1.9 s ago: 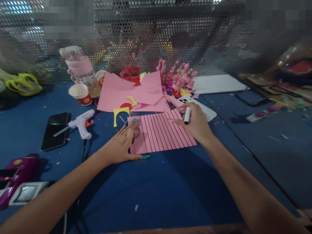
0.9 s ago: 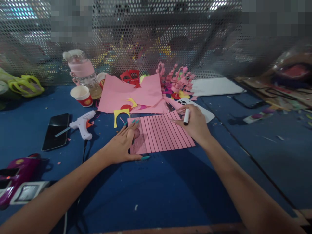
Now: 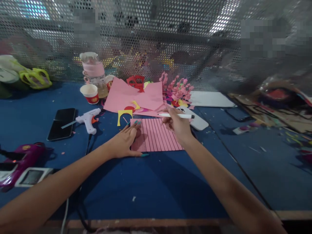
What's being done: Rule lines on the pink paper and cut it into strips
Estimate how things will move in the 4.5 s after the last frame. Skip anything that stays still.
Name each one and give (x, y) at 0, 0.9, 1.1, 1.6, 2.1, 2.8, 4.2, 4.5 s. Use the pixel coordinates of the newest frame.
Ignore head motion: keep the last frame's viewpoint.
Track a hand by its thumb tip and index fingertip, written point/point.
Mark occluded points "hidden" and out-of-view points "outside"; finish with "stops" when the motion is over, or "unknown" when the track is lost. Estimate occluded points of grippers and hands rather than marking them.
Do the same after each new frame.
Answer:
white marker with black end: (176, 116) (157, 113) (158, 113) (158, 113) (159, 113) (152, 114) (163, 150) (165, 157)
right hand: (167, 104)/(163, 111) (150, 104)/(152, 114) (151, 103)/(153, 114) (151, 103)/(153, 113) (152, 104)/(153, 112) (142, 109)/(148, 117) (145, 143)/(159, 153) (146, 150)/(159, 160)

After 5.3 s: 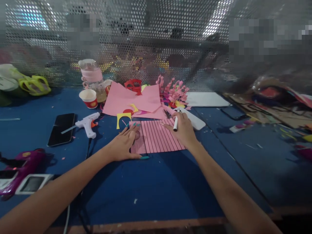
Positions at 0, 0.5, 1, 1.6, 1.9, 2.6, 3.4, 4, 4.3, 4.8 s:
white marker with black end: (176, 122) (181, 120) (181, 121) (181, 121) (181, 121) (181, 121) (183, 121) (173, 121) (165, 117) (160, 118)
right hand: (164, 121)/(170, 118) (168, 119)/(175, 115) (169, 120)/(174, 116) (169, 121)/(174, 116) (168, 121)/(174, 116) (168, 121)/(174, 116) (172, 118)/(176, 115) (165, 114)/(163, 119) (157, 107)/(157, 116) (154, 110)/(153, 116)

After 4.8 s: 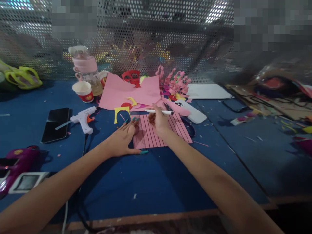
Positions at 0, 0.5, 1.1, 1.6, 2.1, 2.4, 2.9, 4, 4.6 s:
white marker with black end: (159, 112) (160, 111) (153, 111) (151, 112) (151, 121) (157, 132) (163, 149) (180, 114) (185, 113)
right hand: (153, 103)/(152, 110) (154, 102)/(153, 110) (143, 103)/(148, 112) (140, 106)/(146, 114) (140, 115)/(149, 124) (141, 125)/(153, 135) (147, 142)/(159, 152) (166, 112)/(174, 109) (170, 113)/(179, 108)

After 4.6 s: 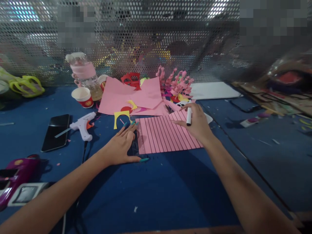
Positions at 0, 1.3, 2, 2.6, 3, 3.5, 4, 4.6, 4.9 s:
white marker with black end: (189, 116) (189, 116) (190, 116) (190, 116) (190, 116) (194, 117) (156, 113) (153, 114) (154, 114)
left hand: (143, 161)/(136, 139) (145, 160)/(142, 131) (145, 160)/(141, 137) (146, 161)/(142, 132) (145, 161)/(140, 136) (145, 161)/(140, 136) (146, 161)/(138, 141) (146, 161)/(139, 138) (146, 162)/(140, 135)
right hand: (172, 117)/(182, 111) (172, 117)/(181, 111) (173, 117)/(183, 110) (173, 117)/(183, 110) (173, 117)/(184, 110) (182, 104)/(177, 113) (144, 108)/(148, 116) stops

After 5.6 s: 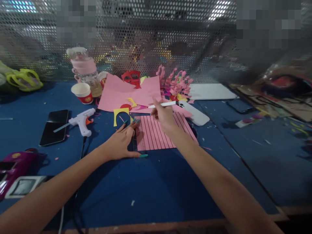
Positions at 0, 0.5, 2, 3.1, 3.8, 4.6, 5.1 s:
white marker with black end: (164, 105) (161, 107) (156, 111) (153, 112) (151, 119) (163, 155) (175, 115)
left hand: (143, 158)/(136, 139) (143, 157)/(141, 126) (144, 157)/(141, 128) (144, 158)/(141, 131) (145, 158)/(137, 138) (144, 158)/(140, 131) (141, 157)/(139, 128)
right hand: (152, 97)/(154, 107) (151, 104)/(153, 109) (146, 104)/(149, 112) (142, 105)/(146, 114) (141, 112)/(147, 122) (146, 144)/(159, 158) (167, 110)/(166, 114)

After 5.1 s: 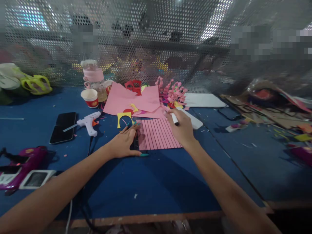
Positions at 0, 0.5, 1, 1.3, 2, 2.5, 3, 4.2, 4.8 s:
white marker with black end: (174, 118) (170, 124) (168, 122) stops
right hand: (167, 114)/(166, 118) (162, 121)/(164, 117) (157, 126)/(163, 117) stops

